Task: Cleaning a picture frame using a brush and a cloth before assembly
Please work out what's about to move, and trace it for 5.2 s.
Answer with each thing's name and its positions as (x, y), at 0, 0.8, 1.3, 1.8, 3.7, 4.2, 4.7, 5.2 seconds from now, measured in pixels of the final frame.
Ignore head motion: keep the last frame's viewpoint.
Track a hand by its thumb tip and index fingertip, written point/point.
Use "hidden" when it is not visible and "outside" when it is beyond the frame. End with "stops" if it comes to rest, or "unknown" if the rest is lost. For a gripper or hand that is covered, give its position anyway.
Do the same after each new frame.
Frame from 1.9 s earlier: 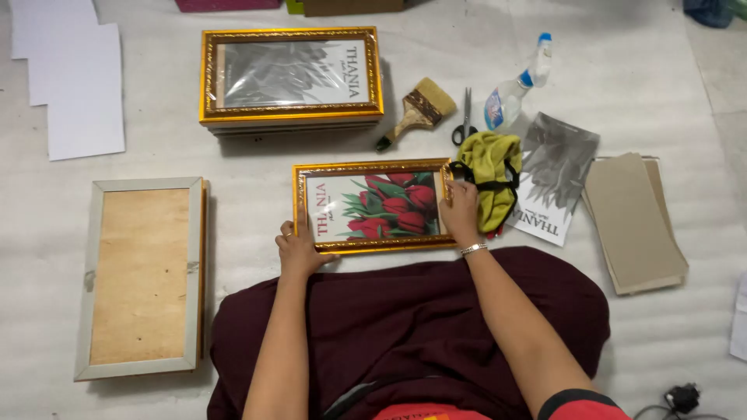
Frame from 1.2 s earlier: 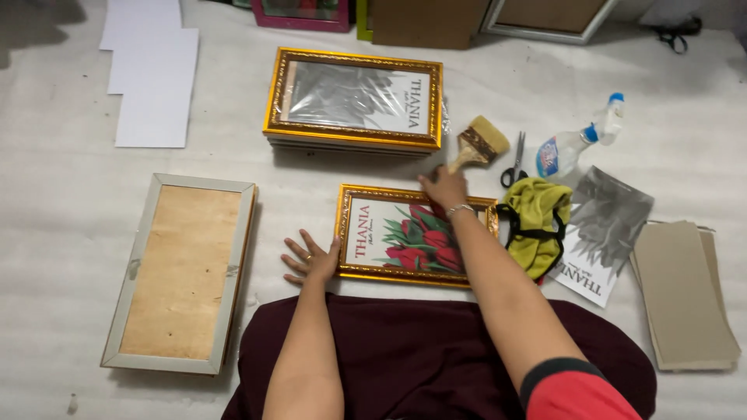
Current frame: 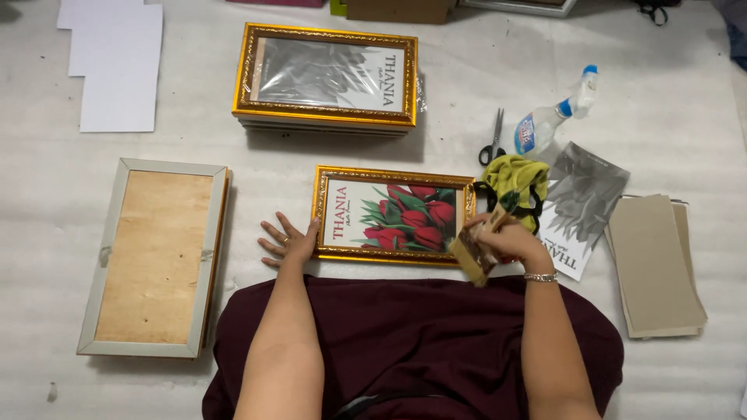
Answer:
wide paintbrush with wooden handle: (479, 245) (496, 185) (379, 202) (341, 174) (478, 196) (336, 211) (465, 208) (412, 232)
right hand: (474, 233)/(467, 229) (482, 187)/(490, 165) (379, 198)/(377, 181) (333, 174)/(341, 159) (473, 193)/(485, 185) (326, 208)/(338, 209) (476, 207)/(471, 203) (403, 233)/(425, 247)

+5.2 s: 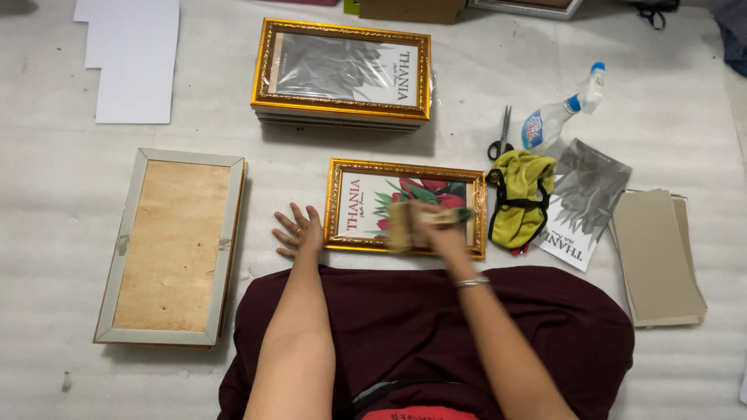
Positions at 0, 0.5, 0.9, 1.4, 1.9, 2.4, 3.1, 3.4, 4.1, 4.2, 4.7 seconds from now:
wide paintbrush with wooden handle: (420, 222) (394, 199) (426, 195) (385, 174) (467, 177) (466, 235) (452, 178) (410, 216) (387, 224) (390, 192) (365, 224)
right hand: (411, 223)/(431, 239) (389, 206)/(398, 188) (414, 195)/(426, 214) (371, 171)/(390, 173) (463, 176)/(474, 186) (470, 231)/(472, 227) (448, 180)/(461, 183) (415, 208)/(420, 201) (389, 221)/(385, 209) (395, 193)/(394, 187) (366, 223)/(365, 214)

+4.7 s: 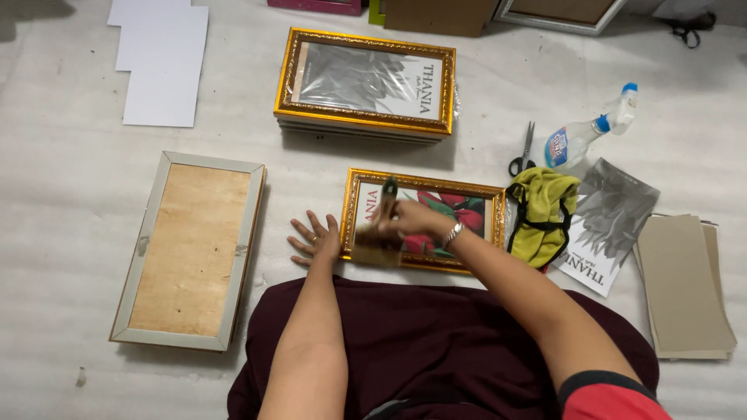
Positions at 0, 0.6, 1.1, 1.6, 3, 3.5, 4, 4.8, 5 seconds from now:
wide paintbrush with wooden handle: (379, 233) (368, 234) (366, 168) (522, 197) (438, 235) (538, 182) (500, 126) (494, 131) (494, 131)
clear spray bottle with blue nozzle: (574, 141) (574, 141) (574, 141) (574, 141) (574, 141) (574, 141) (574, 141) (578, 145) (544, 200)
right hand: (381, 233)/(379, 223) (362, 233)/(368, 226) (362, 169)/(371, 157) (517, 197)/(525, 198) (450, 242)/(456, 242) (529, 185)/(534, 171) (486, 143)/(480, 133) (598, 120)/(630, 121) (558, 169)/(570, 154)

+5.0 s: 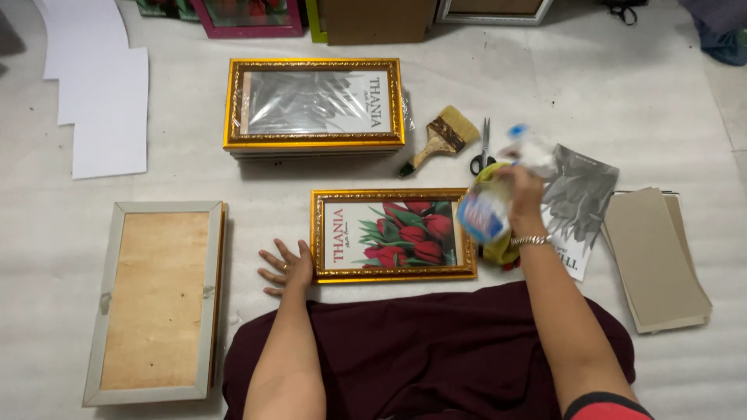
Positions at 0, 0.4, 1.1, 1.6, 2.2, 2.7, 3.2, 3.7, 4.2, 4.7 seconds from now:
clear spray bottle with blue nozzle: (495, 201) (502, 253) (465, 255) (533, 128) (523, 131) stops
yellow-green cloth with black trim: (500, 222) (500, 222) (500, 222) (500, 222) (507, 211) (521, 207) (424, 264) (420, 270) (407, 274) (403, 239)
left hand: (300, 240)/(275, 243) (301, 240)/(276, 243) (301, 238)/(276, 241) (303, 239)/(277, 243) (304, 238)/(277, 241) (310, 233)/(277, 237) (392, 242)/(400, 250) (422, 259)/(413, 243) (390, 259)/(393, 246) (354, 219)/(342, 212)
right hand: (503, 169)/(512, 152) (451, 247)/(468, 240) (429, 220)/(444, 197) (543, 109)/(568, 93) (504, 188)/(529, 189) (552, 204)/(551, 182) (436, 276)/(432, 239) (468, 263)/(469, 242) (448, 293)/(447, 280) (459, 238)/(451, 226)

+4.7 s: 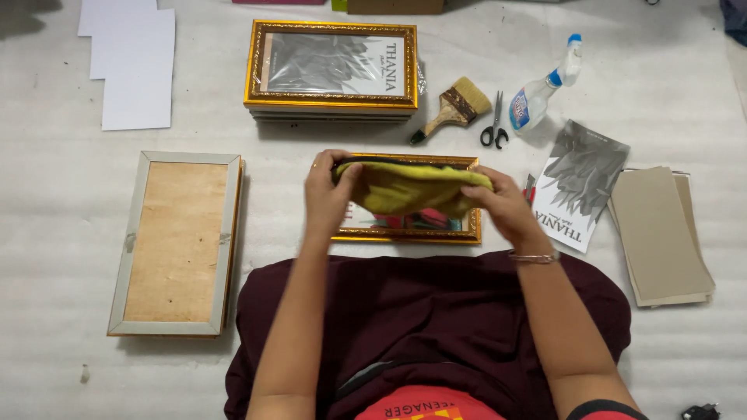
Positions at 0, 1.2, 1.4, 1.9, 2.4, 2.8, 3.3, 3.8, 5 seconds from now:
yellow-green cloth with black trim: (409, 189) (469, 212) (449, 210) (424, 196) (438, 205) (420, 216) (427, 236) (453, 221) (403, 221)
left hand: (363, 168)/(352, 162) (418, 226)/(414, 231) (383, 204)/(382, 211) (416, 231)/(418, 222) (381, 216)/(367, 215) (414, 196)/(417, 209) (395, 238)/(389, 212) (370, 212)/(383, 194) (372, 245)/(371, 232)
right hand: (461, 190)/(455, 180) (497, 183)/(497, 178) (500, 189)/(525, 177) (416, 216)/(445, 184) (484, 185)/(467, 184) (437, 207)/(435, 197) (459, 226)/(441, 211) (522, 201)/(519, 175) (446, 263)/(440, 234)

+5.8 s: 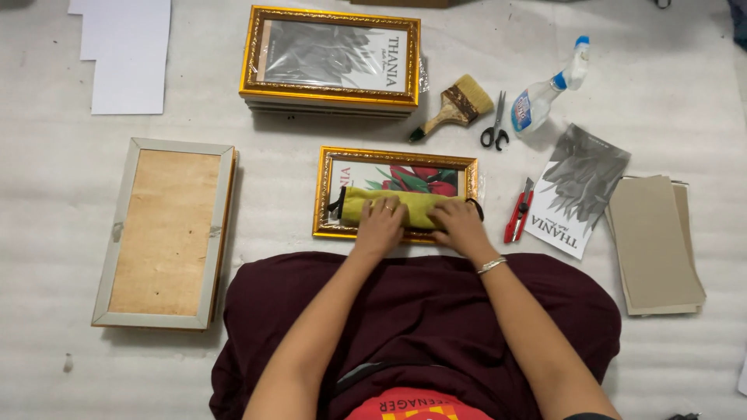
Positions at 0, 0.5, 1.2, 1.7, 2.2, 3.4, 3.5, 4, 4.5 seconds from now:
yellow-green cloth with black trim: (406, 210) (403, 214) (352, 212) (466, 208) (345, 186) (450, 172) (477, 175) (326, 182) (460, 199)
left hand: (394, 226)/(398, 203) (394, 201)/(400, 196) (325, 203)/(322, 196) (320, 199)/(300, 190) (317, 198)/(306, 187) (318, 194)/(315, 187) (319, 194)/(315, 187) (311, 194)/(308, 192) (313, 190)/(313, 187)
right hand: (434, 229)/(433, 214) (397, 247)/(411, 219) (343, 231)/(341, 217) (451, 219)/(453, 205) (341, 205)/(335, 185) (445, 191)/(441, 171) (464, 189)/(474, 166) (328, 208)/(317, 186) (436, 222)/(446, 191)

